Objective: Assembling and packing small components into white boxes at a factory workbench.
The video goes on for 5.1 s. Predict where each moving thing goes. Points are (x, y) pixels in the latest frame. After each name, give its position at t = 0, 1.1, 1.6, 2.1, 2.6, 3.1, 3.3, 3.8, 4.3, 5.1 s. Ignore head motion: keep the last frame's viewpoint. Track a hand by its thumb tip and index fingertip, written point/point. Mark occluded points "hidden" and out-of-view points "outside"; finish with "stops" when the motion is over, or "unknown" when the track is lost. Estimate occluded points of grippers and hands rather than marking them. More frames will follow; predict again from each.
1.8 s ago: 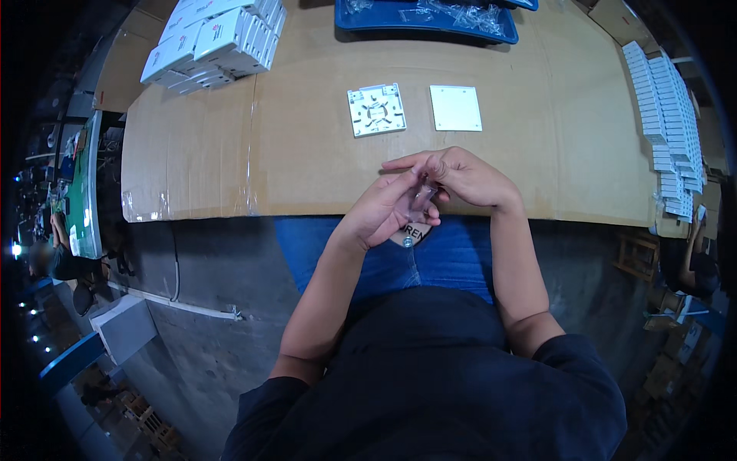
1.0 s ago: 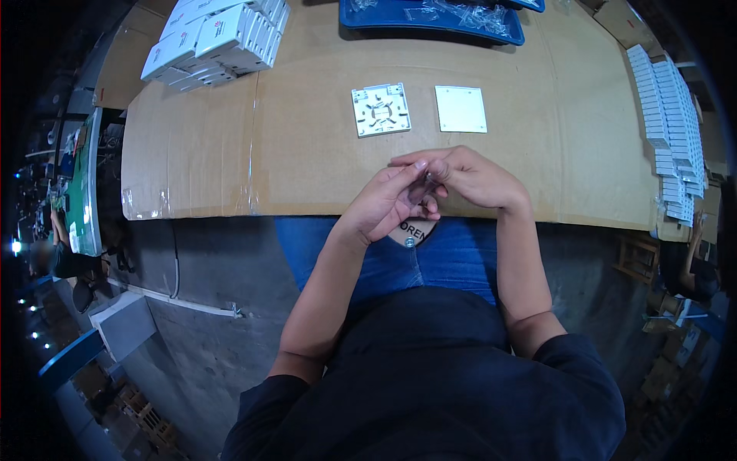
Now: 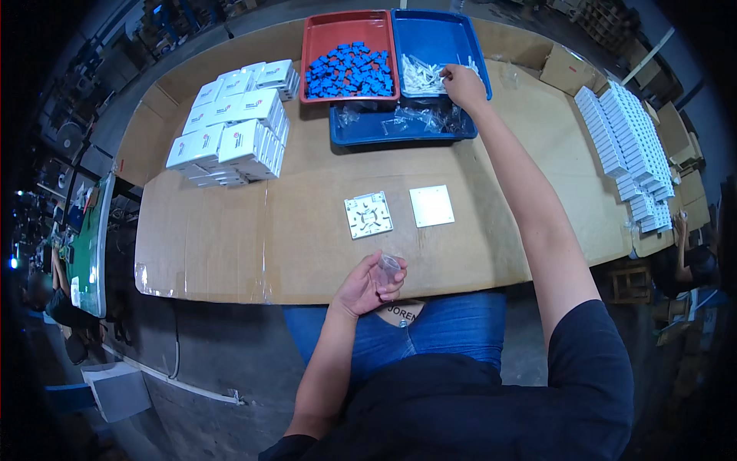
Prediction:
small metal screw: hidden (445, 65) (417, 227) (401, 255) (396, 266) (392, 276) stops
left hand: (377, 251)/(404, 265) (380, 255)/(411, 264) (379, 246)/(411, 249) (386, 249)/(411, 255) (384, 249)/(408, 256) (382, 244)/(412, 247) stops
right hand: (447, 78)/(444, 74) (444, 62)/(443, 62) (422, 227)/(419, 218) (409, 248)/(406, 245) (388, 263)/(392, 267) (401, 230)/(396, 235) (425, 177)/(417, 180) (439, 85)/(436, 80) (425, 81)/(422, 75) (436, 213)/(432, 202)

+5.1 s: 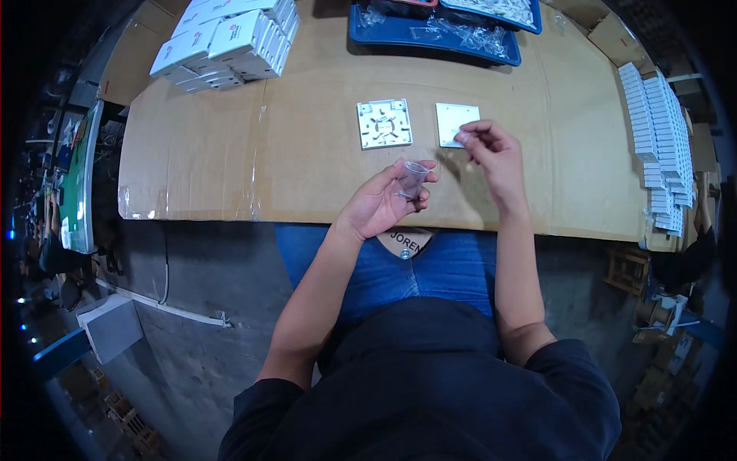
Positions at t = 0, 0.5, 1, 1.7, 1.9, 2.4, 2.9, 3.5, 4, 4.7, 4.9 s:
small clear plastic bag: (411, 179) (414, 182) (413, 190) (405, 200) (412, 187) (415, 184) (411, 186) (414, 186) (412, 184) (406, 184) (413, 183)
white plastic wall anchor: (459, 137) (423, 164) (417, 186) (408, 197) (405, 200) (410, 195) stops
small metal screw: hidden hidden hidden hidden hidden hidden hidden hidden hidden (492, 22) (458, 124)
right hand: (465, 135)/(461, 122) (437, 163)/(434, 158) (426, 179)/(416, 176) (411, 179)/(409, 185) (426, 136)/(417, 143) (488, 2)/(479, 0) (482, 3)/(480, 2) (476, 5)/(477, 2) (470, 8)/(474, 5) (503, 26)/(493, 19) (464, 120)/(459, 112)

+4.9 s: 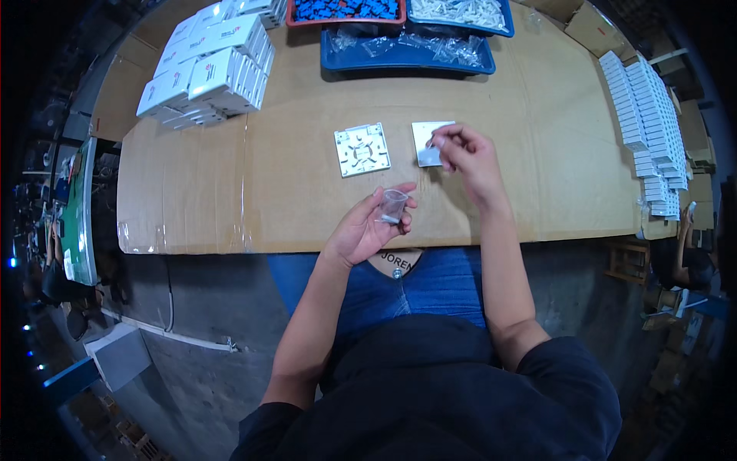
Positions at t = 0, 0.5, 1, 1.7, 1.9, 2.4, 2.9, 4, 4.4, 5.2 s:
small clear plastic bag: (393, 206) (392, 207) (391, 214) (388, 219) (390, 215) (389, 221) (391, 208) (387, 211) (392, 205) (392, 215)
small metal screw: (432, 143) (397, 191) hidden hidden hidden hidden hidden hidden hidden hidden
white plastic wall anchor: hidden hidden hidden hidden hidden hidden hidden outside (435, 153) (392, 207)
right hand: (437, 138)/(432, 131) (405, 189)/(402, 183) (401, 202)/(394, 202) (383, 203)/(384, 206) (385, 195)/(383, 201) (381, 206)/(381, 211) (457, 28)/(453, 21) outside (443, 142)/(442, 138) (399, 201)/(395, 200)

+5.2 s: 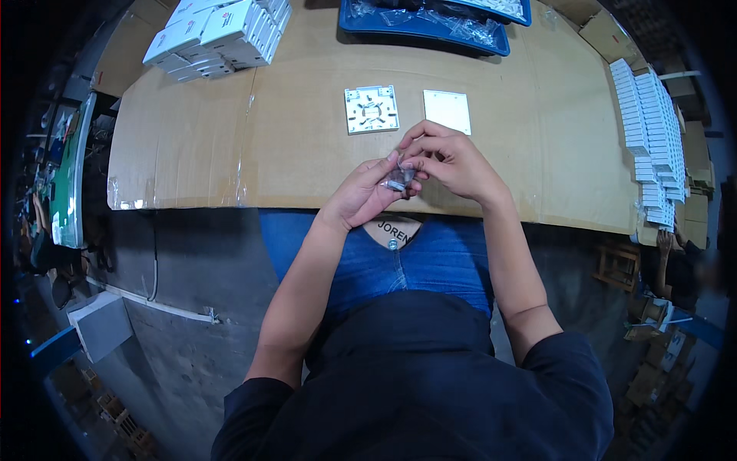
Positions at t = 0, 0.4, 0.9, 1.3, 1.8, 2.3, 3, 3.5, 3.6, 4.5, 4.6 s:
small clear plastic bag: (400, 175) (398, 178) (405, 166) (399, 172) (400, 170) (406, 176) (396, 157) (413, 161) stops
long thin metal screw: hidden hidden hidden hidden hidden hidden (486, 12) (434, 139) (430, 150) hidden hidden
left hand: (389, 151)/(417, 163) (390, 153)/(416, 160) (400, 171)/(422, 160) (392, 152)/(418, 158) (392, 154)/(419, 155) (406, 168)/(423, 157) (381, 136)/(411, 139) (398, 140)/(425, 143) (402, 144)/(429, 149) (412, 159)/(428, 165) (410, 160)/(424, 165)
right hand: (410, 160)/(405, 160) (403, 162)/(397, 169) (410, 145)/(403, 155) (404, 152)/(400, 164) (431, 106)/(422, 112) outside (503, 29)/(499, 25) (459, 135)/(456, 129) (451, 142)/(448, 137) (432, 166)/(432, 159) (425, 163)/(423, 148)

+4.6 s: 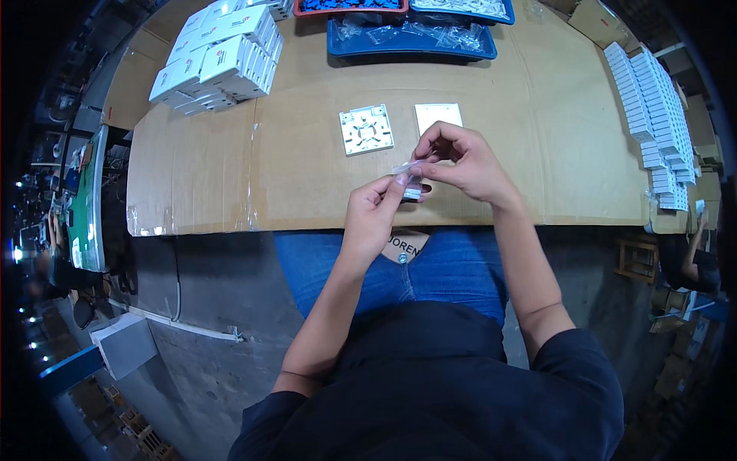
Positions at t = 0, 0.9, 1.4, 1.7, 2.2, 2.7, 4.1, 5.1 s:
left hand: (403, 177)/(419, 179) (391, 170)/(389, 163) (391, 172)/(389, 168) (396, 175)/(395, 169) (395, 176)/(394, 171) (394, 169)/(402, 168) (397, 177)/(398, 165) (393, 181)/(391, 164)
right hand: (417, 177)/(415, 163) (413, 165)/(410, 159) (409, 169)/(406, 163) (408, 171)/(404, 165) (407, 173)/(405, 168) (420, 167)/(417, 169) (409, 177)/(402, 149) (406, 178)/(403, 156)

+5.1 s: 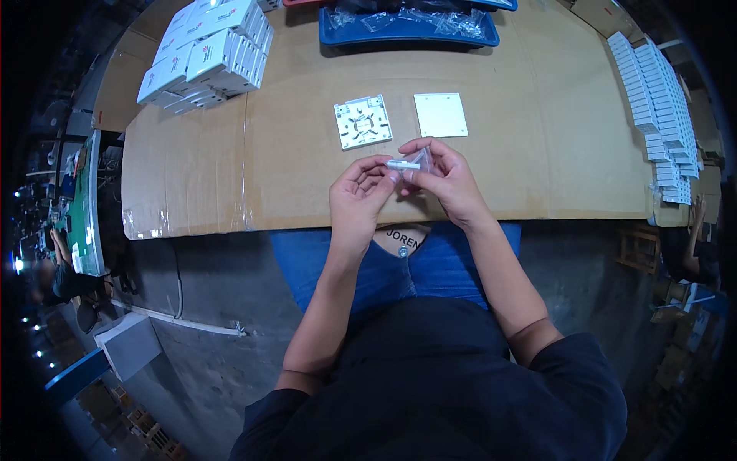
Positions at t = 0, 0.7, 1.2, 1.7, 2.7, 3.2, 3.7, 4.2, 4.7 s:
small clear plastic bag: (409, 165) (397, 164) (394, 165) (395, 160) (391, 172) (393, 171) (387, 155) (366, 119) (366, 125)
left hand: (393, 176)/(390, 159) (382, 171)/(381, 162) (384, 175)/(381, 164) (382, 173)/(377, 157) (381, 173)/(376, 158) (377, 169)/(378, 157) (370, 163)/(365, 144) (366, 132)/(364, 109) (353, 134)/(349, 125)
right hand: (406, 173)/(402, 150) (404, 172)/(399, 162) (404, 169)/(401, 161) (404, 167)/(401, 160) (402, 169)/(401, 159) (406, 162)/(400, 151) (400, 151)/(394, 137) (381, 117)/(373, 107) (382, 127)/(382, 119)

